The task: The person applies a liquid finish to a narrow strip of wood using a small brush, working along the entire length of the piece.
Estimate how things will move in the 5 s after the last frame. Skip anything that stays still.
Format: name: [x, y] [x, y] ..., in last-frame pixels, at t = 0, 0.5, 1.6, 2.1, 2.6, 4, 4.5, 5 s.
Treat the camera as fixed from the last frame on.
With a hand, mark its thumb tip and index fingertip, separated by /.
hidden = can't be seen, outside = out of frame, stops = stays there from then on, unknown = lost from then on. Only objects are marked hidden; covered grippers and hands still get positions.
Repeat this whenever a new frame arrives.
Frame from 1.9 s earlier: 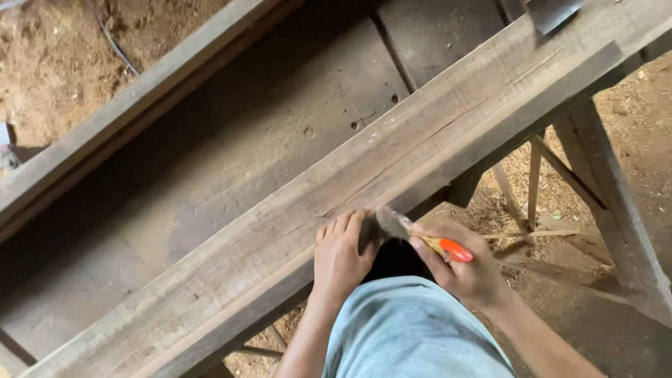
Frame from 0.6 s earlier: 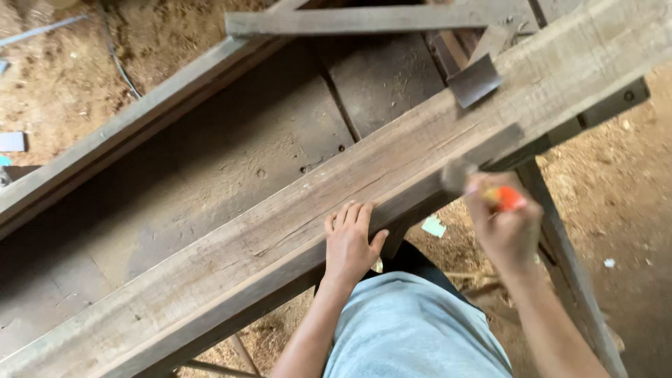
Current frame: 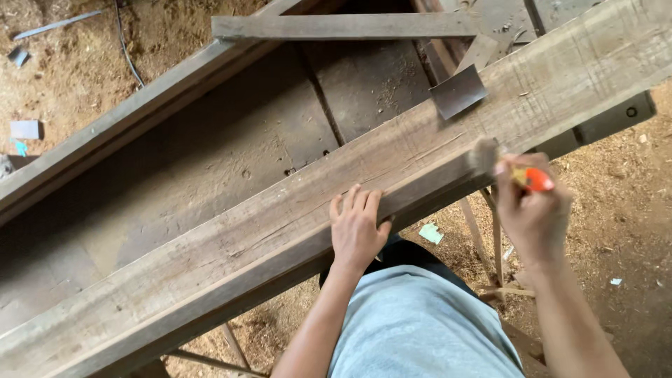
small brush with orange-tipped handle: [509, 169] [484, 196] [527, 190] [414, 202] [376, 178] [417, 244] [428, 203] [465, 179]
narrow dark wooden strip: [268, 273] [270, 264] [274, 261] [262, 269] [252, 248] [248, 267] [250, 260] [260, 253]
left hand: [388, 222]/[378, 193] [384, 223]/[378, 193] [381, 229]/[374, 191] [319, 261]/[299, 222] [285, 238]/[287, 212] [346, 251]/[329, 202] [340, 239]/[326, 191] [370, 224]/[352, 181]
right hand: [483, 176]/[481, 180] [487, 196]/[487, 190] [513, 191]/[512, 188] [410, 217]/[406, 189] [383, 194]/[377, 172] [405, 238]/[408, 223] [423, 205]/[427, 192] [468, 173]/[463, 171]

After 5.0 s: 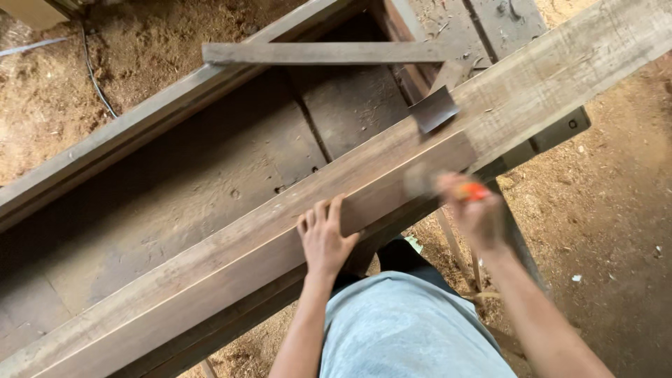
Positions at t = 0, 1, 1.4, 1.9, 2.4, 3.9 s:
small brush with orange-tipped handle: [446, 187] [494, 138] [479, 148] [436, 189] [407, 200] [400, 200]
left hand: [360, 237]/[340, 196] [388, 188]/[388, 168] [370, 195]/[362, 179] [352, 213]/[337, 193] [366, 229]/[350, 191] [346, 243]/[329, 201]
right hand: [449, 181]/[444, 180] [475, 142]/[470, 147] [458, 170]/[452, 166] [435, 196]/[430, 188] [405, 209]/[395, 193] [386, 216]/[376, 198]

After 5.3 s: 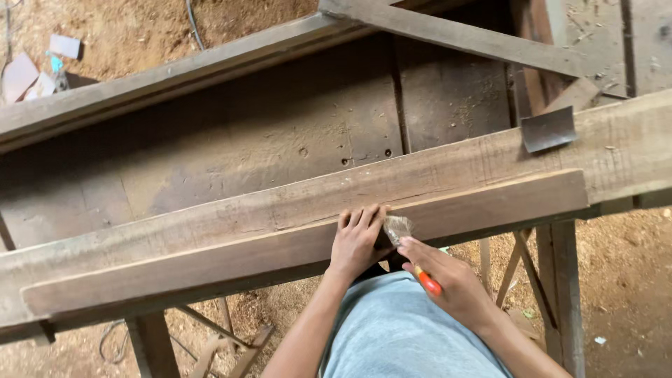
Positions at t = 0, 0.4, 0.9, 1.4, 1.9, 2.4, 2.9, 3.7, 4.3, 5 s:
small brush with orange-tipped handle: [412, 257] [417, 263] [445, 241] [427, 263] [376, 266] [395, 243] [359, 258] [426, 248] [484, 238] [509, 237]
narrow dark wooden strip: [308, 247] [308, 245] [305, 245] [303, 248] [305, 249] [303, 243] [301, 244] [287, 252] [300, 249] [317, 252]
left hand: [389, 248]/[383, 205] [393, 249]/[384, 202] [385, 250]/[379, 207] [383, 256]/[378, 207] [358, 256]/[344, 211] [341, 259]/[325, 213] [328, 260]/[315, 217] [333, 268]/[322, 222] [386, 241]/[391, 210] [423, 220]/[427, 193]
right hand: [424, 255]/[414, 237] [421, 269]/[417, 261] [427, 257]/[428, 245] [417, 269]/[417, 260] [388, 274]/[393, 263] [379, 263]/[378, 253] [350, 268]/[348, 259] [420, 250]/[422, 245] [472, 231]/[473, 230] [534, 235]/[528, 233]

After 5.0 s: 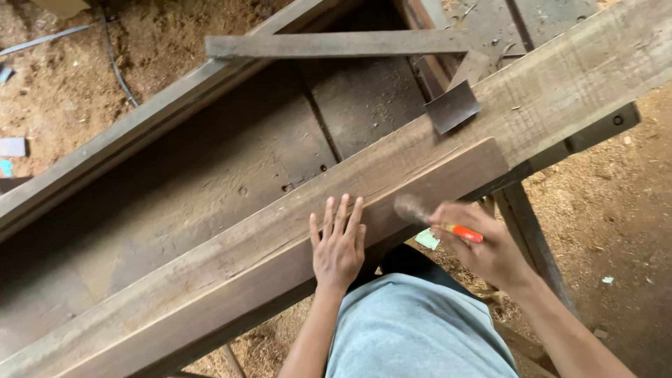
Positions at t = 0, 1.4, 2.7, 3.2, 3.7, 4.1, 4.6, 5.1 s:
small brush with orange-tipped handle: [438, 222] [347, 254] [245, 324] [241, 314] [206, 355] [261, 323] [198, 373] [182, 354]
narrow dark wooden strip: [265, 288] [272, 276] [245, 291] [236, 296] [238, 298] [237, 298] [238, 295] [228, 300]
left hand: [363, 225]/[360, 198] [268, 273]/[260, 254] [212, 303]/[198, 284] [199, 315]/[188, 293] [195, 315]/[194, 294] [191, 317]/[189, 298] [186, 316]/[187, 297] [151, 324]/[145, 311]
right hand: [458, 214]/[454, 213] [331, 276]/[329, 265] [249, 336]/[239, 327] [239, 326]/[235, 312] [209, 360]/[207, 349] [242, 337]/[240, 333] [201, 370]/[200, 361] [183, 362]/[179, 354]

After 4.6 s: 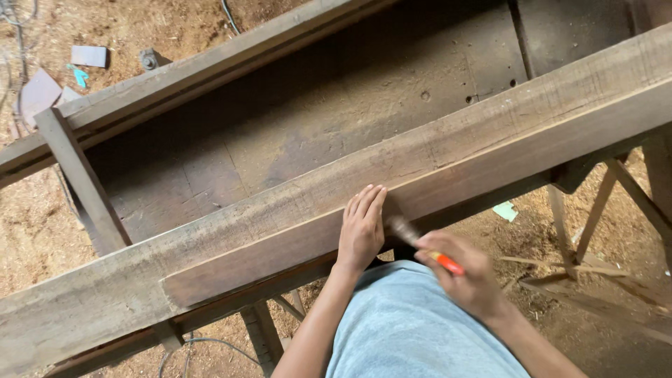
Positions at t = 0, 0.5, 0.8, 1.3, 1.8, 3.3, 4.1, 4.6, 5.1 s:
small brush with orange-tipped handle: [425, 248] [405, 229] [382, 250] [368, 237] [346, 245] [260, 300] [168, 313] [188, 316] [214, 280]
narrow dark wooden strip: [446, 187] [440, 188] [433, 190] [425, 192] [402, 208] [377, 212] [319, 244] [331, 239] [384, 214]
left hand: [375, 208]/[380, 188] [340, 211]/[333, 198] [326, 224]/[316, 209] [305, 245]/[295, 227] [279, 254]/[276, 235] [206, 281]/[197, 270] [142, 309]/[156, 284] [131, 314]/[147, 287] [208, 265]/[203, 248]
right hand: [429, 244]/[428, 236] [403, 238]/[403, 228] [391, 252]/[382, 244] [370, 256]/[364, 242] [341, 261]/[341, 246] [263, 312]/[254, 301] [184, 323]/[165, 322] [190, 330]/[177, 320] [214, 285]/[217, 275]

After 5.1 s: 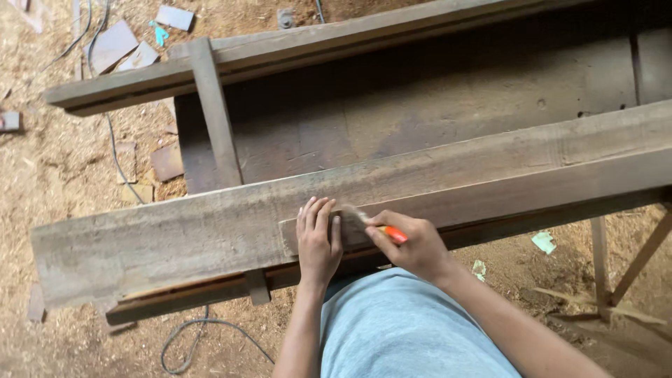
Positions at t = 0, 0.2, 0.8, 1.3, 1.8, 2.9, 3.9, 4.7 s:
small brush with orange-tipped handle: [373, 224] [388, 230] [439, 231] [520, 240] [543, 223] [581, 203] [636, 215] [657, 206]
narrow dark wooden strip: [546, 190] [544, 192] [555, 191] [561, 192] [559, 189] [560, 193] [575, 191] [573, 189]
left hand: [336, 218]/[331, 203] [349, 217]/[345, 201] [392, 222]/[396, 199] [426, 215]/[432, 197] [460, 210]/[457, 181] [472, 206]/[471, 191] [558, 189]/[554, 169] [567, 188]/[556, 173]
right hand: [374, 228]/[375, 221] [396, 231]/[398, 228] [443, 238]/[442, 237] [495, 245]/[492, 244] [531, 230]/[530, 232] [552, 209]/[547, 216] [651, 215]/[633, 217] [659, 214]/[648, 215]

